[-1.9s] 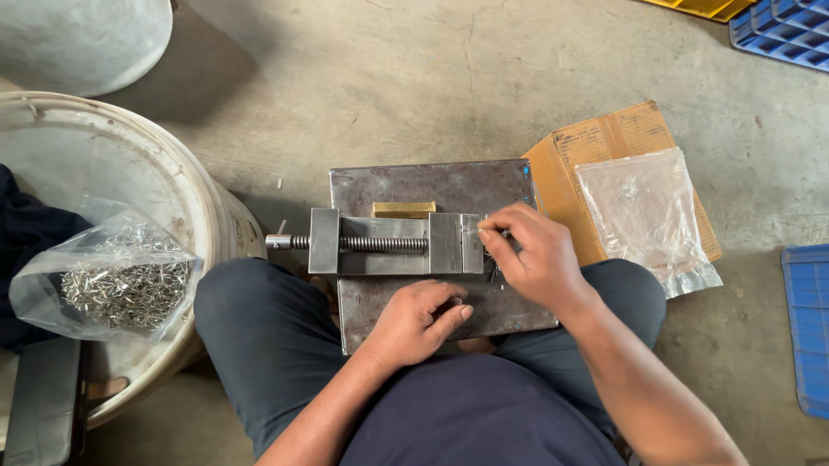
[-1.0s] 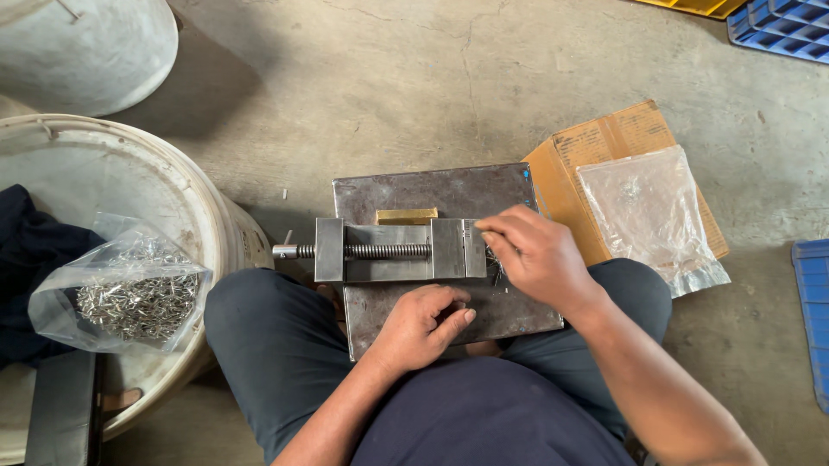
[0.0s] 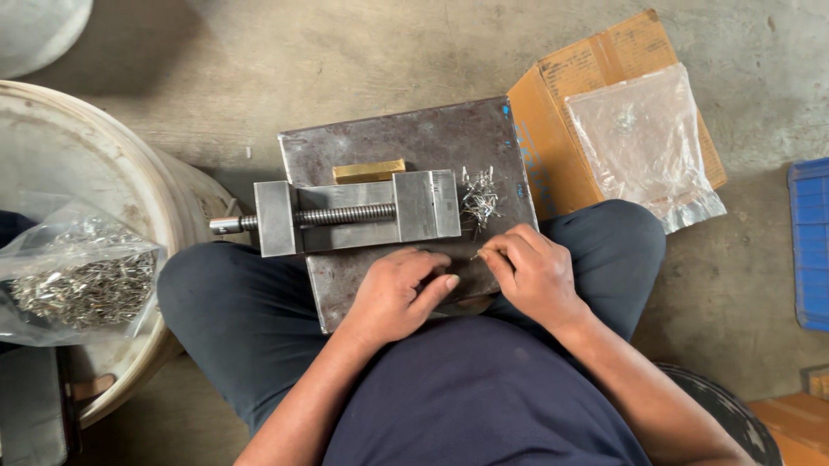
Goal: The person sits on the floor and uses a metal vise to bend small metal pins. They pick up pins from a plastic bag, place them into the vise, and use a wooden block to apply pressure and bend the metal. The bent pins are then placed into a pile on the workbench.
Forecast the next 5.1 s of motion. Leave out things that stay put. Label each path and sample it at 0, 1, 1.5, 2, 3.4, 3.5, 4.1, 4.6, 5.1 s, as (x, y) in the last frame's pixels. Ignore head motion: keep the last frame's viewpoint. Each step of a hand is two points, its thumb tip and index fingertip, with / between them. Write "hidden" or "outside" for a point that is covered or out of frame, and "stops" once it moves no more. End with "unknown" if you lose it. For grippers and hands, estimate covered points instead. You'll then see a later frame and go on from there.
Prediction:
small metal pin: (475, 255) (452, 267) (444, 266) (446, 190) hidden hidden hidden hidden hidden
small metal pin: hidden hidden hidden hidden hidden hidden (481, 259) (472, 271) (452, 210)
left hand: (454, 283)/(446, 265) (445, 274)/(441, 279) (440, 273)/(443, 275) (445, 276)/(442, 269) (446, 270)/(441, 256) (448, 270)/(441, 256) (459, 270)/(454, 249) (464, 282)/(460, 278) (458, 283)/(453, 272)
right hand: (480, 251)/(489, 249) (474, 242)/(475, 231) (455, 260)/(459, 251) (454, 189)/(457, 184) (503, 249)/(497, 235) (514, 244)/(508, 231) (485, 267)/(489, 265) (482, 268)/(478, 268) (461, 214)/(464, 205)

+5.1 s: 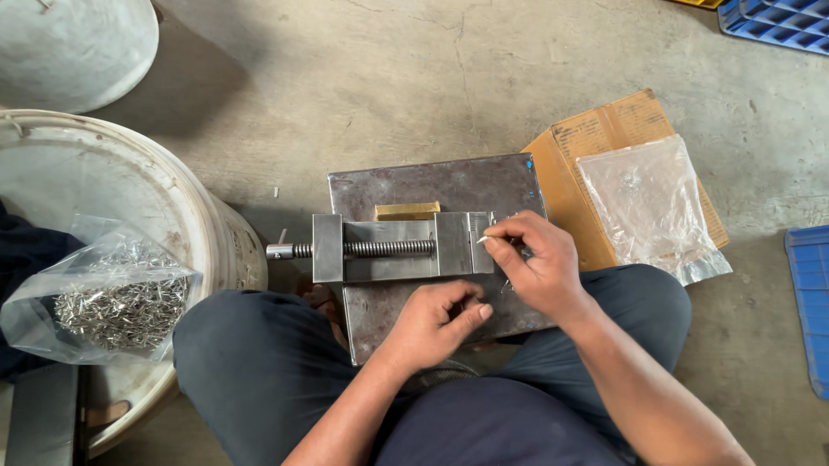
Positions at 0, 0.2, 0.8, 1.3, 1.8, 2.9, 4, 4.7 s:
small metal pin: hidden hidden hidden (495, 288) (485, 305) (476, 228) hidden hidden
small metal pin: hidden hidden hidden hidden hidden hidden (499, 300) (482, 314)
left hand: (485, 309)/(479, 301) (484, 309)/(478, 303) (480, 307)/(476, 297) (478, 306)/(475, 292) (483, 315)/(479, 312) (484, 316)/(480, 299) (483, 313)/(483, 286) (483, 322)/(476, 331)
right hand: (491, 243)/(493, 236) (483, 236)/(484, 229) (511, 263)/(510, 251) (501, 292)/(503, 288) (493, 308)/(490, 304) (488, 235)/(487, 224) (511, 295)/(507, 299) (491, 315)/(492, 310)

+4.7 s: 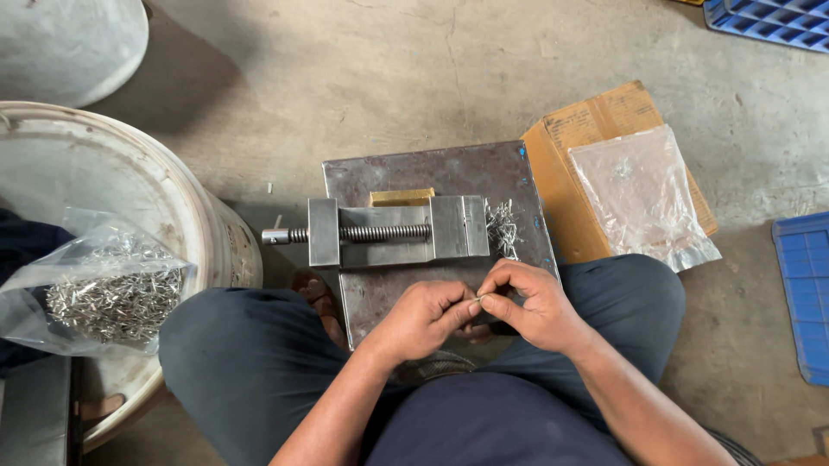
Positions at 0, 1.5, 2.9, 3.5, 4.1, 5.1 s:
small metal pin: (477, 299) (469, 212) hidden hidden hidden hidden
small metal pin: hidden (475, 287) (471, 217) (471, 216) hidden hidden
left hand: (477, 306)/(471, 315) (472, 293)/(467, 304) (475, 306)/(467, 302) (477, 306)/(470, 302) (470, 300)/(463, 295) (462, 293)/(457, 289)
right hand: (486, 300)/(487, 295) (477, 217)/(476, 206) (479, 218)/(480, 212) (480, 217)/(480, 210) (518, 240)/(517, 230) (518, 269)/(515, 259)

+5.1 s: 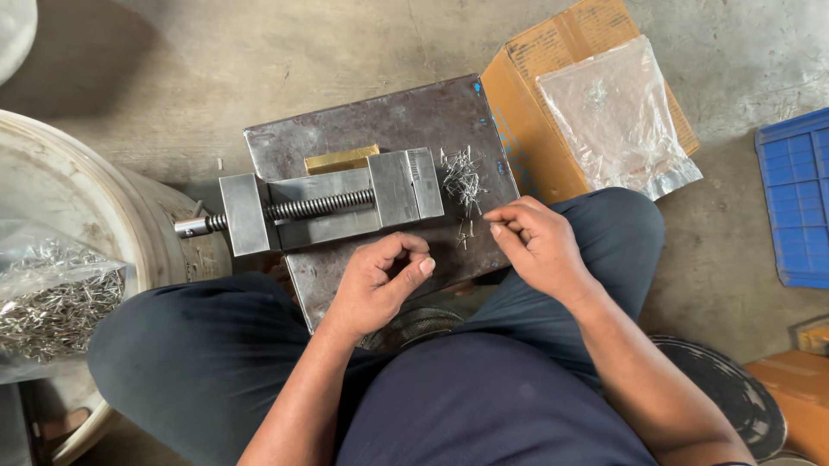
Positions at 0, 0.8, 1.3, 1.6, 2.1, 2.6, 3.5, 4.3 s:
small metal pin: hidden (449, 265) (448, 230) (423, 191) (430, 205) hidden hidden hidden
small metal pin: hidden hidden hidden hidden hidden hidden (471, 239) (441, 258)
left hand: (431, 265)/(425, 261) (442, 272)/(441, 266) (438, 272)/(435, 266) (438, 273)/(434, 263) (440, 272)/(437, 261) (434, 265)/(432, 255) (438, 265)/(435, 246) (435, 266)/(434, 274)
right hand: (491, 231)/(488, 220) (462, 262)/(458, 263) (453, 234)/(456, 228) (434, 191)/(436, 186) (437, 207)/(441, 202) (485, 226)/(483, 215) (478, 239)/(473, 236) (455, 262)/(447, 246)

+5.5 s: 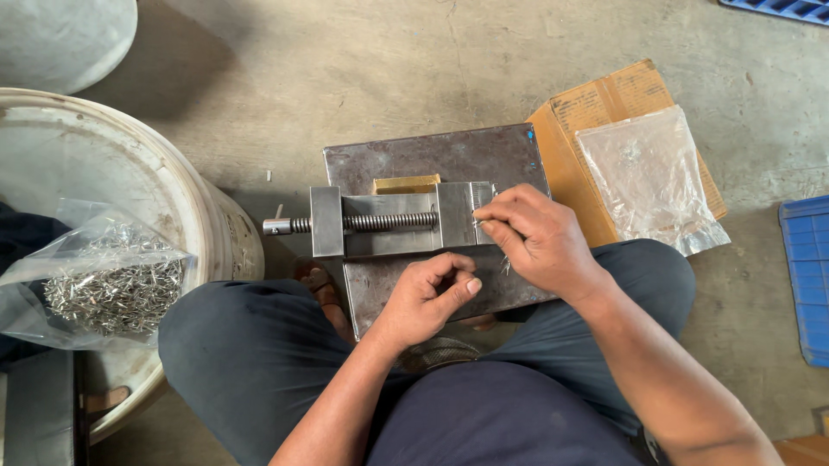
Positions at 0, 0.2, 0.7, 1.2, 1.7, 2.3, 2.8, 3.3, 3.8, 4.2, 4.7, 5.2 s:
small metal pin: hidden hidden hidden hidden hidden hidden (506, 251) (488, 281) (485, 279) (489, 225) (480, 220) hidden
right hand: (486, 224)/(483, 213) (514, 234)/(510, 221) (510, 264)/(517, 252) (501, 264)/(517, 257) (519, 264)/(518, 257) (517, 256)/(517, 242) (513, 253)/(515, 247) (498, 281)/(502, 275) (494, 284)/(492, 275) (502, 227)/(505, 220) (497, 230)/(491, 217) (513, 265)/(513, 256)

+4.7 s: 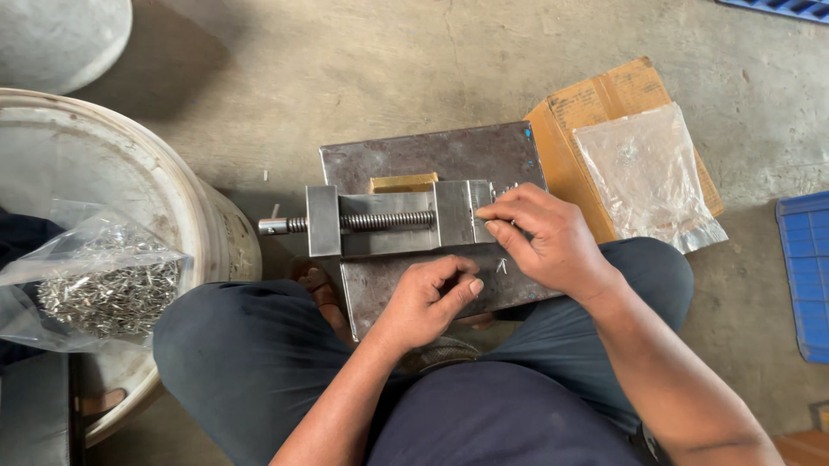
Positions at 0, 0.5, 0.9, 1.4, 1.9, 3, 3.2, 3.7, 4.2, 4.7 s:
small metal pin: hidden (499, 261) (496, 255) (495, 253) (474, 278) (475, 219) hidden hidden hidden hidden
small metal pin: hidden hidden hidden hidden hidden hidden hidden (494, 255) (481, 271) (478, 278)
right hand: (492, 227)/(487, 214) (509, 262)/(509, 253) (495, 259)/(511, 253) (496, 256)/(508, 250) (482, 273)/(486, 270) (487, 224)/(486, 214) (509, 233)/(506, 222) (506, 262)/(501, 252) (491, 275)/(493, 267) (487, 280)/(488, 271)

